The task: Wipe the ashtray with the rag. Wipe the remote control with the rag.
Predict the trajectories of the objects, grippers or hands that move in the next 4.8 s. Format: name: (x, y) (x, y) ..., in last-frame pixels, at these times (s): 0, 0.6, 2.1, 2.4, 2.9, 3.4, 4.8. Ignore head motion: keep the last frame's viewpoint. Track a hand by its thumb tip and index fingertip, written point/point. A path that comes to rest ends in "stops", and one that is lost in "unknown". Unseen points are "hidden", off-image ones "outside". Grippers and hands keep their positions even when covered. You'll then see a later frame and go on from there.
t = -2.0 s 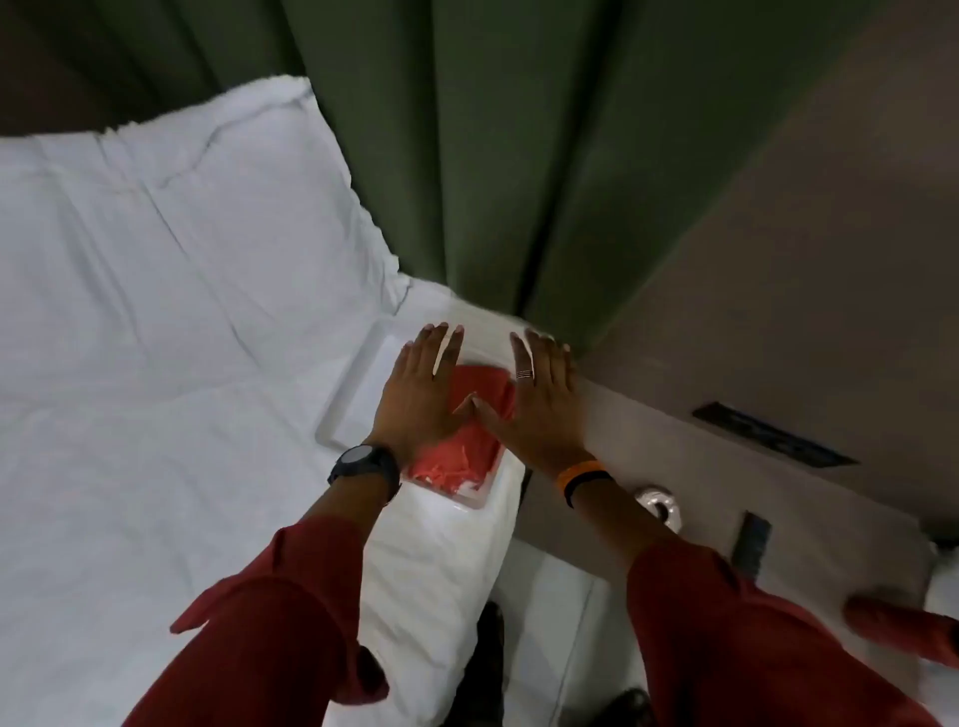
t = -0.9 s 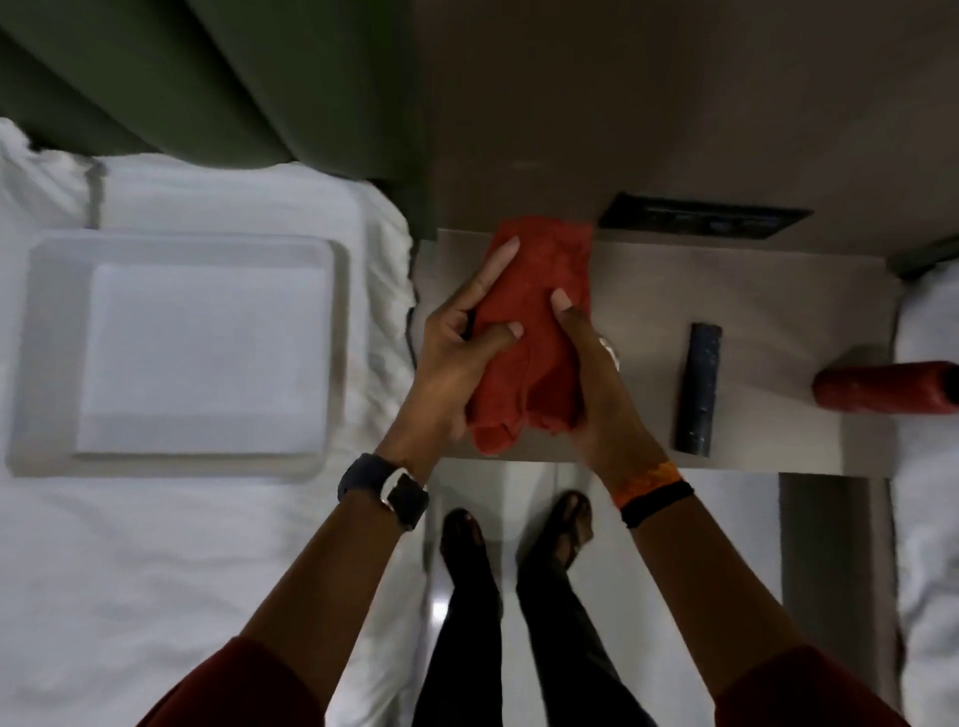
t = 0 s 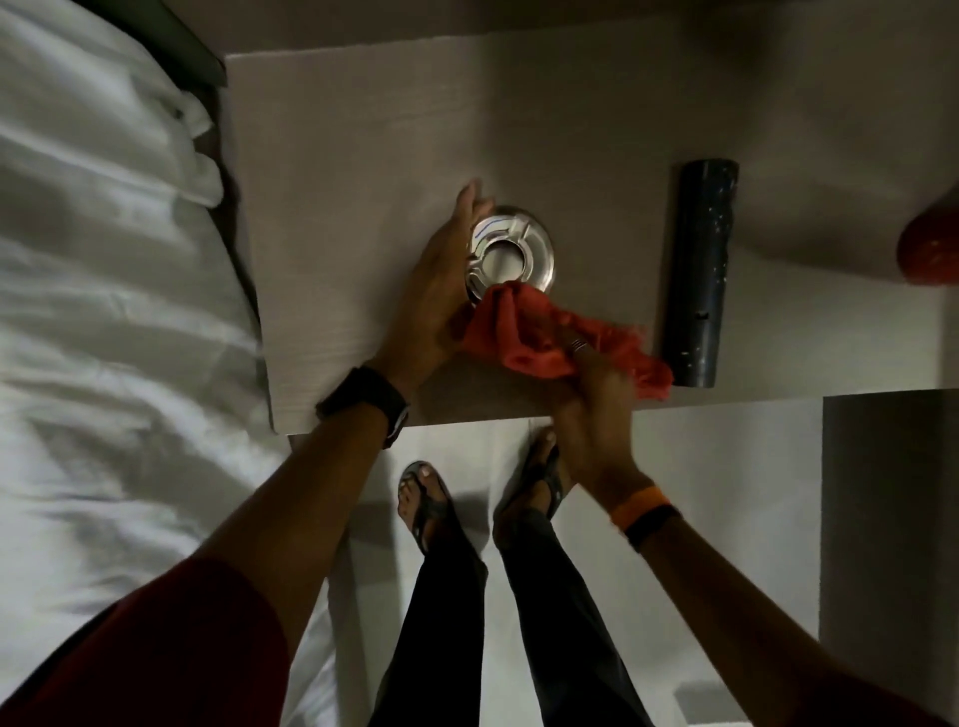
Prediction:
red rag: (551, 339) (493, 236) (507, 254) (498, 248) (564, 385) (735, 312) (741, 169)
round metal ashtray: (509, 256) hidden (489, 276) (485, 288) (497, 249) stops
black remote control: (700, 273) (700, 273) (700, 273) (700, 273) (700, 273) (744, 245) (670, 326)
left hand: (510, 290)/(459, 195) (511, 267)/(446, 191) (513, 300)/(466, 213) (516, 296)/(463, 208) (536, 305)/(459, 201) (676, 257)/(668, 244) (661, 244)/(693, 301)
right hand: (548, 362)/(531, 324) (510, 255)/(503, 189) (523, 253)/(518, 214) (516, 271)/(507, 211) (581, 373)/(562, 369) (668, 348)/(710, 293) (765, 144)/(731, 148)

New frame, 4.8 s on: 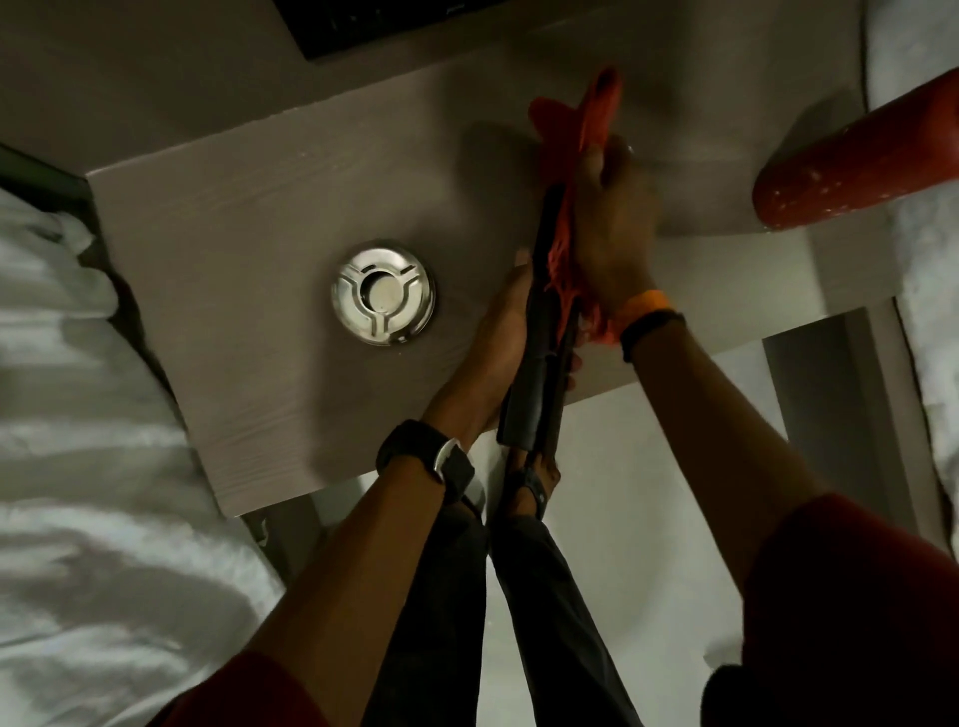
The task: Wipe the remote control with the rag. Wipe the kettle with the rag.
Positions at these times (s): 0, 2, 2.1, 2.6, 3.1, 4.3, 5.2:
red rag: (577, 172) (890, 45) (866, 84) (861, 68) outside outside (806, 231)
black remote control: (539, 333) (635, 223) stops
red bottle with black lid (kettle): (866, 157) (772, 58) (769, 81) (750, 90) (769, 68) (835, 14) (859, 70)
left hand: (525, 255)/(570, 299) outside outside outside (908, 39)/outside outside outside
right hand: (591, 145)/(568, 153) (933, 81)/(894, 68) (930, 97)/(871, 104) (932, 53)/(875, 70) (951, 43)/(889, 48) (901, 64)/(879, 56) (772, 276)/(747, 237)

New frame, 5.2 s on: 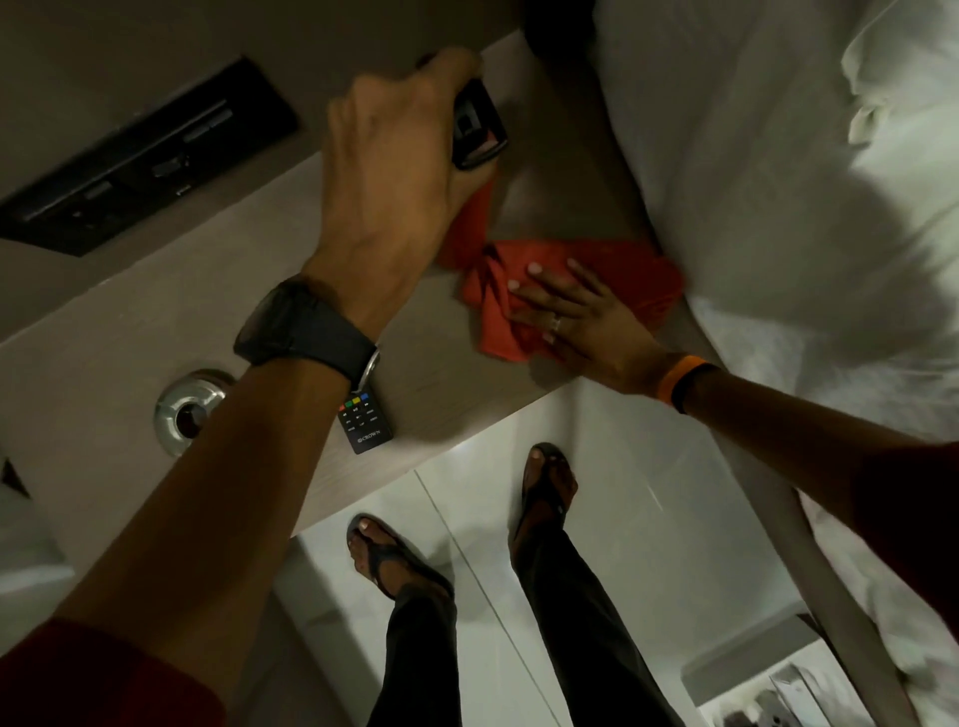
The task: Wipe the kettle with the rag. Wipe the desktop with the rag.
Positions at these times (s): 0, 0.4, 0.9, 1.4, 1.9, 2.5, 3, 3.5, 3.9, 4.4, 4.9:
red rag: (562, 288) (577, 386) (535, 360) (485, 327) (470, 354) (343, 447) (335, 453) (185, 527) (150, 538) (246, 470) (89, 494)
round metal ashtray: (192, 412) (192, 412) (192, 412) (192, 412) (192, 412) (192, 412) (192, 412) (175, 417) (133, 429) stops
black remote control: (360, 412) (360, 412) (360, 412) (360, 412) (360, 412) (327, 337) (345, 347) stops
red bottle with black lid (kettle): (470, 187) (534, 199) (518, 194) (529, 182) (585, 197) stops
left hand: (492, 128)/(461, 52) (565, 162)/(541, 65) (503, 300)/(440, 250) (483, 283)/(463, 205) (458, 322)/(454, 278) (300, 384)/(302, 357) (279, 395)/(287, 370) (155, 454)/(141, 419) (100, 486)/(111, 460) (97, 526)/(89, 494) (58, 576)/(39, 542)
right hand: (545, 333)/(511, 303) (583, 400)/(550, 390) (561, 346)/(554, 357) (493, 269)/(535, 211) (556, 301)/(584, 266) (342, 355)/(347, 334) (362, 349)/(358, 335) (204, 416)/(215, 385) (136, 507)/(162, 495) (251, 510)/(235, 458) (94, 561)/(64, 521)

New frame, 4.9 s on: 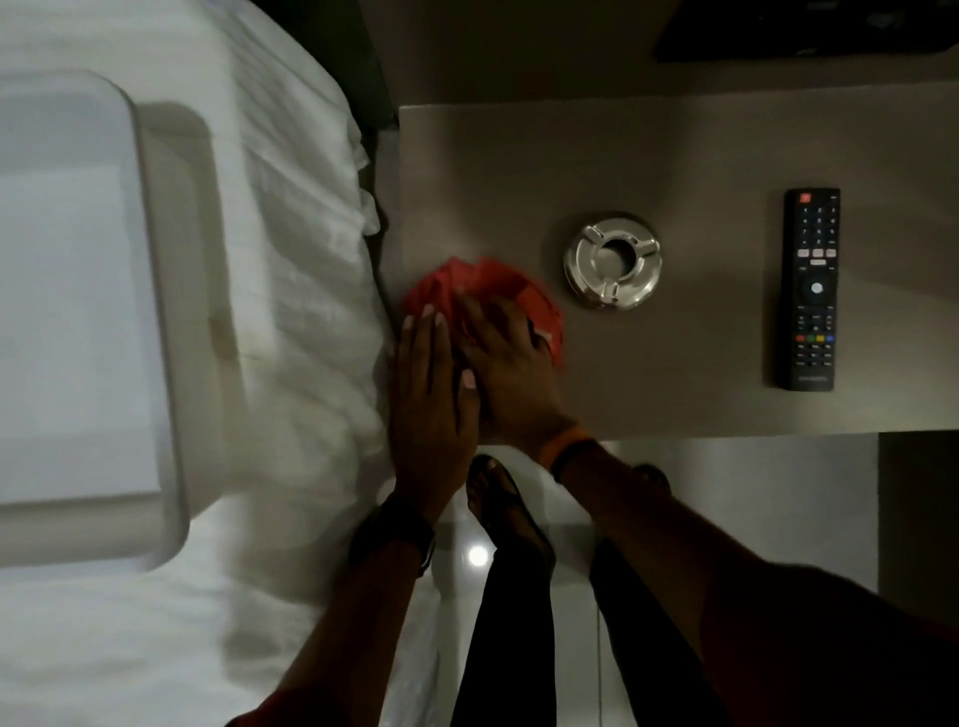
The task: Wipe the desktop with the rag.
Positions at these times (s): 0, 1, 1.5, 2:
red rag: (482, 300) (605, 145) (402, 197) (246, 106)
left hand: (458, 366)/(431, 321) (483, 304)/(440, 253) (442, 266)/(401, 228) (138, 153)/(79, 66)
right hand: (451, 366)/(442, 313) (535, 157)/(551, 109) (441, 194)/(425, 162) (262, 112)/(215, 47)

